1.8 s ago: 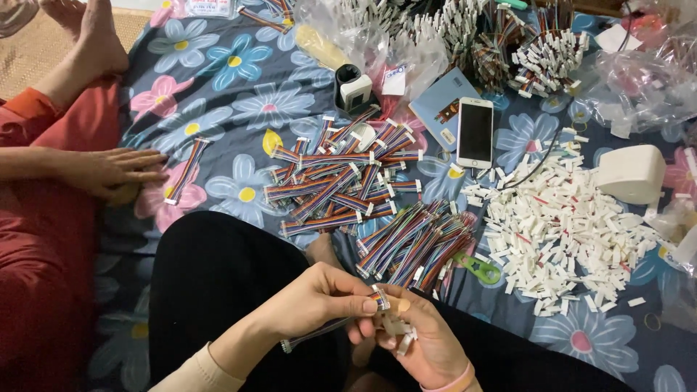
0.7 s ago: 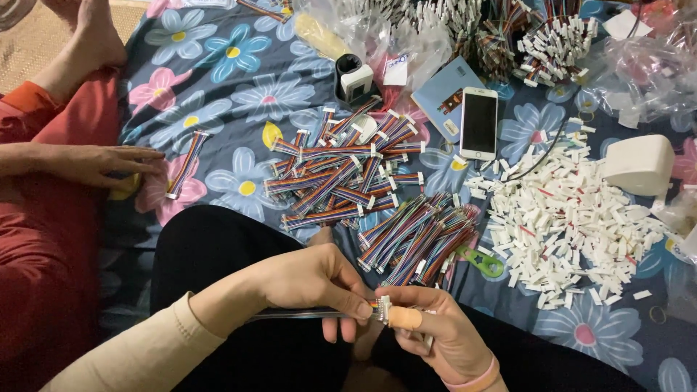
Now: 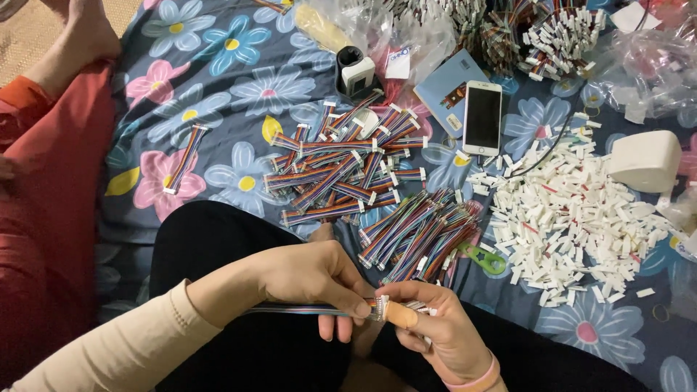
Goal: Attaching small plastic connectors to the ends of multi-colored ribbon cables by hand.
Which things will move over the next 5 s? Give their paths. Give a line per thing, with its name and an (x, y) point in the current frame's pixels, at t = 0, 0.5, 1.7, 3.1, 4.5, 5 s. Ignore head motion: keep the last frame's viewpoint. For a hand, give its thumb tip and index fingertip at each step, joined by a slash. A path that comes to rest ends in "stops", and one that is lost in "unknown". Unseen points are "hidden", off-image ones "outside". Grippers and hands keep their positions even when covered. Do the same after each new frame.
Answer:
rainbow ribbon cable: (308, 310) (309, 310) (311, 308) (307, 288) (322, 285) (329, 290)
handful of white plastic connectors: (423, 318) (421, 319) (415, 311) (407, 316) (420, 304) (418, 302)
small white plastic connector: (383, 308) (383, 309) (378, 303) (374, 301) (388, 289) (387, 292)
left hand: (362, 314)/(362, 323) (360, 313)/(363, 323) (362, 318)/(362, 324) (357, 306)/(358, 320) (363, 301)/(353, 301) (360, 293)/(346, 304)
right hand: (396, 313)/(381, 293) (397, 312)/(380, 294) (391, 311)/(380, 295) (381, 314)/(369, 302) (402, 301)/(390, 287) (401, 304)/(389, 287)

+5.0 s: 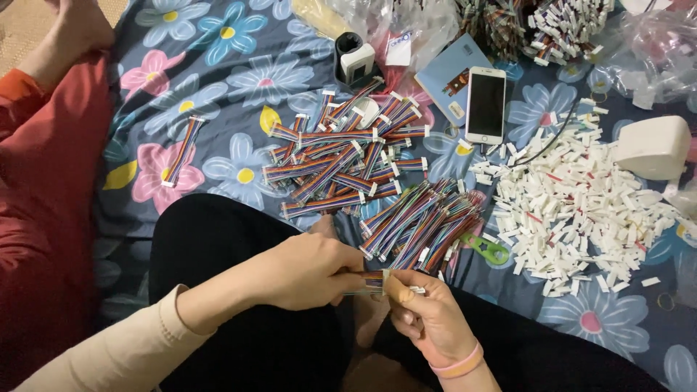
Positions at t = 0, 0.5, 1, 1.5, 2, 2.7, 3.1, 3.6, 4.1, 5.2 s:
rainbow ribbon cable: (327, 281) (312, 166) stops
rainbow ribbon cable: hidden hidden hidden hidden (401, 268) (381, 240) (363, 253) (362, 322) stops
handful of white plastic connectors: (417, 292) (501, 295) (499, 280) (467, 288) (424, 314) (419, 300) (408, 314) (428, 303) (431, 303) (421, 310)
small white plastic connector: (386, 282) (358, 159) stops
right hand: (400, 294)/(388, 277) (517, 248)/(498, 246) (513, 253)/(499, 249) (468, 253)/(453, 247) (411, 275)/(402, 287) (394, 300)/(386, 302) (374, 315)/(375, 330) (422, 281)/(406, 284) (420, 277)/(406, 271) (415, 273)/(393, 279)

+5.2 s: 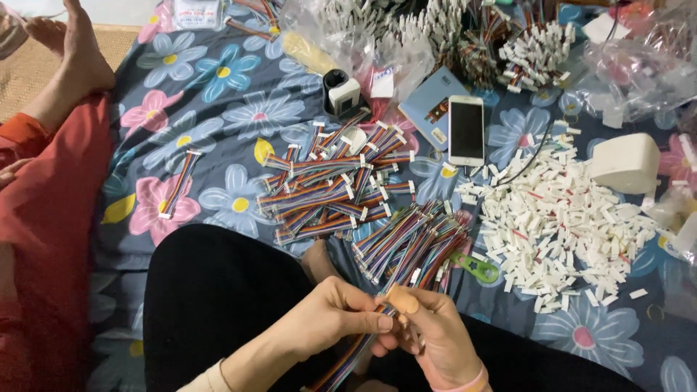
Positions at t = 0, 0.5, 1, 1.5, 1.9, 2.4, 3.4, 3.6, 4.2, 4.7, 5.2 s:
rainbow ribbon cable: (355, 348) (346, 344) (345, 344) (344, 352) (338, 346) (323, 331) (314, 352) (315, 353) (298, 337) stops
handful of white plastic connectors: (412, 330) (408, 324) (415, 332) (408, 328) (403, 329) (394, 315) (392, 328) (396, 325) (405, 328) stops
small white plastic connector: hidden hidden hidden hidden hidden (391, 290) (367, 324) (371, 326) stops
left hand: (388, 322)/(391, 331) (380, 314)/(385, 324) (381, 315)/(380, 329) (383, 319)/(378, 335) (376, 311)/(382, 323) (357, 293)/(367, 301) (340, 352)/(347, 353) (342, 354)/(346, 357) (347, 339)/(347, 346) stops
right hand: (404, 294)/(383, 302) (399, 299)/(387, 302) (404, 295)/(386, 299) (397, 296)/(384, 299) (396, 295)/(381, 294) (408, 291)/(377, 271) (370, 330)/(352, 328) (375, 329)/(360, 321) (386, 335)/(365, 315) (386, 334)/(366, 316) (381, 333)/(366, 317)

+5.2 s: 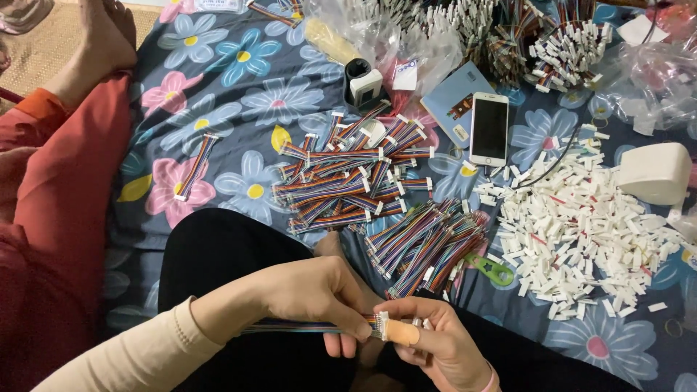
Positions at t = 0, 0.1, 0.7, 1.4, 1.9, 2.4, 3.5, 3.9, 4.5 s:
rainbow ribbon cable: (309, 326) (309, 326) (307, 330) (306, 327) (307, 302) (303, 293) (327, 226) (336, 166) (336, 166)
handful of white plastic connectors: (421, 326) (421, 325) (418, 321) (412, 321) (411, 321) (405, 325) (430, 322) (490, 306) (507, 304)
small white plastic connector: (382, 326) (382, 325) (377, 321) (372, 320) (372, 309) (370, 310) (382, 214) (386, 183) (386, 183)
left hand: (362, 336)/(361, 341) (361, 334)/(360, 341) (359, 335)/(354, 341) (356, 334)/(348, 340) (353, 318)/(363, 324) (357, 317)/(343, 331) (353, 279)/(354, 243) outside (404, 283)/(397, 277)
right hand: (394, 329)/(379, 312) (394, 329)/(379, 311) (390, 323)/(380, 310) (382, 325)/(376, 314) (380, 323)/(372, 309) (372, 320)/(368, 316) (425, 284)/(419, 276) (504, 269)/(488, 263) (528, 268)/(511, 261)

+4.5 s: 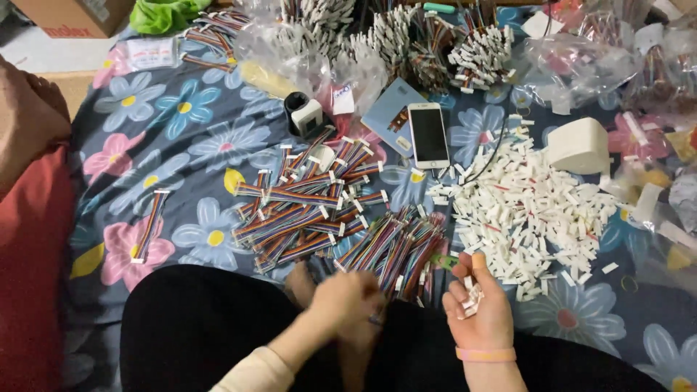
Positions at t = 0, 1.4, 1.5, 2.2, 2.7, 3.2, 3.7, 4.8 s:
rainbow ribbon cable: (377, 308) (370, 259) (381, 258) (343, 275) (329, 289) (340, 360) (339, 359) (335, 336)
handful of white plastic connectors: (470, 297) (399, 340) (400, 351) (394, 336) (391, 344) (408, 331) (407, 330) (412, 326)
left hand: (377, 299)/(370, 294) (365, 300)/(353, 309) (366, 320)/(371, 305) (342, 276)/(359, 285) (304, 241)/(325, 237) (377, 329)/(378, 340) (374, 331)/(373, 342) (367, 323)/(366, 335)
right hand: (481, 260)/(466, 257) (388, 316)/(376, 331) (379, 323)/(364, 319) (364, 339)/(365, 346) (360, 352)/(364, 364) (388, 309)/(380, 318) (393, 301)/(374, 307) (382, 310)/(375, 311)

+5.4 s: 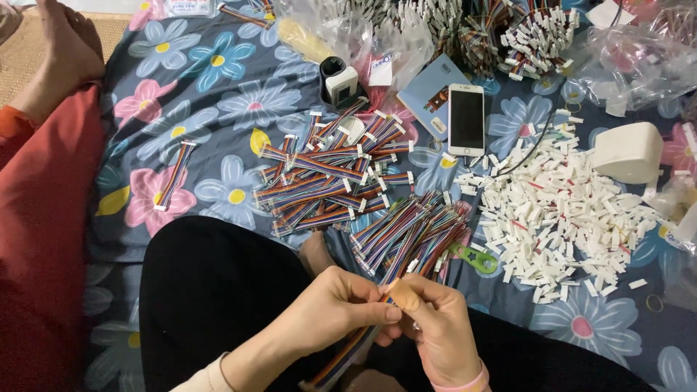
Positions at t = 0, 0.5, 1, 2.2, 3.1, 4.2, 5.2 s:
rainbow ribbon cable: (351, 348) (338, 308) (319, 331) (299, 327) (296, 325) (291, 324) (299, 306)
handful of white plastic connectors: (415, 323) (408, 314) (399, 321) (417, 335) (411, 321) (407, 318) (397, 314)
small white plastic connector: hidden hidden (377, 296) (383, 308) (373, 317) (370, 319) (361, 302)
left hand: (394, 313)/(393, 323) (369, 289)/(376, 299) (362, 309)/(369, 321) (354, 326)/(354, 337) (348, 324)/(350, 334) (346, 327)/(346, 334) (348, 319)/(340, 328)
right hand: (398, 289)/(385, 296) (425, 270)/(400, 262) (391, 290)/(375, 279) (396, 307)/(380, 294) (385, 325)/(364, 305) (382, 323)/(364, 303) (368, 314)/(357, 301)

